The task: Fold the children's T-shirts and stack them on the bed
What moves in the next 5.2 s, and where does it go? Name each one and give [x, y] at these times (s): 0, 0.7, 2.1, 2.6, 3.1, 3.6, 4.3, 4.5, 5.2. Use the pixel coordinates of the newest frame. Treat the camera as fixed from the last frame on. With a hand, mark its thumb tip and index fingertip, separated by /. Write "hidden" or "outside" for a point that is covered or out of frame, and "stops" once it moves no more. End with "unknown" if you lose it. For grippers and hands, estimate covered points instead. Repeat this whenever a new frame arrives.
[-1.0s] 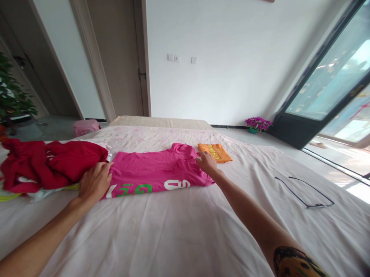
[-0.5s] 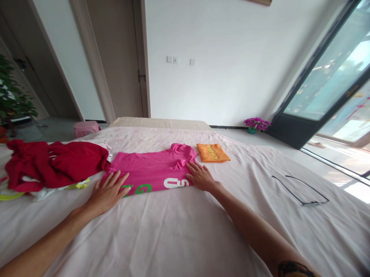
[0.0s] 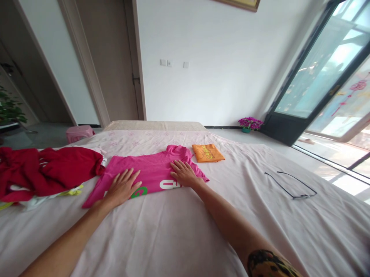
pink T-shirt with green and white letters: [150, 173] [148, 173] [152, 186] [152, 186] [150, 188] [151, 193] [150, 194] [151, 194] [150, 188]
left hand: [140, 183]/[139, 171] [111, 201]/[124, 193] [116, 172]/[123, 163] [117, 169]/[126, 161] [105, 179]/[107, 177] [101, 192]/[103, 191] [96, 199]/[107, 192] [96, 201]/[103, 201] [174, 199]/[181, 187]
right hand: [172, 174]/[169, 165] [196, 182]/[188, 180] [185, 157]/[182, 153] [180, 155]/[175, 152] [194, 161]/[190, 162] [205, 178]/[199, 180] [200, 191]/[191, 185] [195, 189]/[192, 192] [199, 168]/[198, 168]

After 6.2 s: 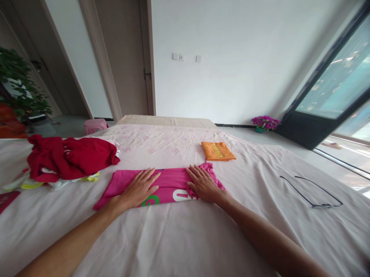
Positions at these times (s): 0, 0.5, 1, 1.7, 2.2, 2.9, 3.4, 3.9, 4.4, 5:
pink T-shirt with green and white letters: [164, 185] [162, 186] [162, 186] [162, 187] [161, 186] [162, 187] [182, 182] [186, 182] [185, 184] [183, 185]
left hand: [157, 187]/[161, 174] [136, 185]/[145, 180] [134, 185]/[135, 186] [134, 185]/[135, 173] [124, 181]/[120, 171] [121, 183]/[121, 182] [170, 170]/[168, 167] [186, 175]/[184, 173] [180, 191]/[182, 177] [165, 182]/[164, 181]

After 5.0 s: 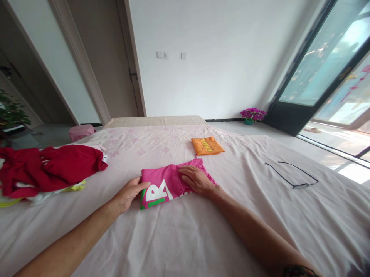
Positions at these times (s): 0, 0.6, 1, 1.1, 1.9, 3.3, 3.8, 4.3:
pink T-shirt with green and white letters: [172, 182] [146, 186] [151, 182] [154, 180] [179, 185] [175, 186] [169, 184] [174, 183]
left hand: [153, 182]/[153, 180] [124, 177]/[126, 175] [140, 166]/[139, 166] [145, 165]/[144, 165] [180, 170]/[176, 162] unknown
right hand: [183, 177]/[177, 173] [151, 194]/[155, 191] [158, 189]/[159, 190] [159, 195]/[160, 196] [179, 164]/[175, 171] [177, 170]/[176, 162] [187, 204]/[179, 202] [179, 190]/[181, 189]

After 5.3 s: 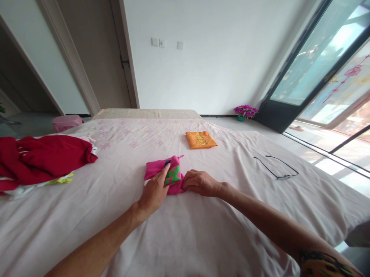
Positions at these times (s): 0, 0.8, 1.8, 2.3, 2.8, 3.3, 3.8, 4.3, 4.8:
pink T-shirt with green and white letters: [169, 175] [170, 177] [164, 178] [163, 179] [162, 178] [164, 177] [166, 177] [164, 177] [190, 136]
left hand: [166, 183]/[171, 163] [174, 178]/[177, 169] [159, 178]/[157, 165] [159, 178]/[157, 165] [159, 178]/[157, 165] [159, 177]/[157, 166] [158, 177]/[157, 165] [158, 177]/[157, 166] [150, 173]/[152, 164]
right hand: [186, 189]/[184, 192] [178, 168]/[174, 160] [174, 171]/[173, 156] [171, 170]/[176, 163] [171, 168]/[174, 168] [170, 166]/[171, 167] [174, 169]/[177, 169] [171, 170]/[171, 169] [192, 129]/[191, 130]

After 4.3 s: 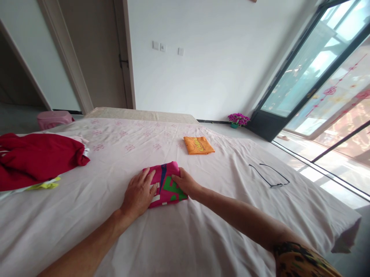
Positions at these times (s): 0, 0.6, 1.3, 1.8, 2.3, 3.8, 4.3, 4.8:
pink T-shirt with green and white letters: [164, 185] [196, 139] [201, 137] [201, 140] [201, 138] [207, 137] stops
red T-shirt with white lettering: [37, 158] [37, 158] [37, 158] [37, 158] [37, 158] [41, 144] [142, 167] [140, 166]
left hand: [156, 183]/[155, 171] [148, 179]/[150, 169] [150, 176]/[153, 168] [151, 177]/[154, 169] [151, 178]/[156, 171] [91, 141]/[89, 135] [121, 168]/[116, 158] [107, 159]/[108, 158]
right hand: [170, 176]/[170, 175] [194, 135]/[192, 136] [202, 136]/[202, 136] [207, 138]/[209, 136] [192, 144]/[192, 138] [177, 169]/[173, 163] [179, 165]/[175, 162] [172, 171]/[169, 170]

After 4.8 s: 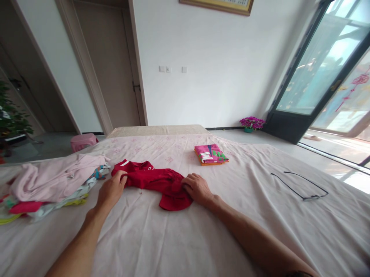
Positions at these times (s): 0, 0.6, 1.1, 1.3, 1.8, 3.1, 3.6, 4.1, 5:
red T-shirt with white lettering: [154, 181] [152, 191] [154, 182] [160, 178] [159, 182] [188, 178] [197, 166] [153, 131] [154, 185]
left hand: [125, 176]/[126, 175] [119, 203]/[131, 185] [123, 185]/[127, 182] [133, 181]/[139, 178] [171, 183]/[177, 176] [173, 200]/[171, 177] [149, 170]/[151, 168] [101, 103]/[100, 101] unknown
right hand: [185, 185]/[182, 184] [201, 174]/[195, 172] [204, 161]/[204, 160] [204, 157]/[203, 155] [175, 196]/[172, 180] [204, 156]/[202, 157] [241, 131]/[237, 130] [196, 107]/[196, 106] [210, 191]/[199, 194]

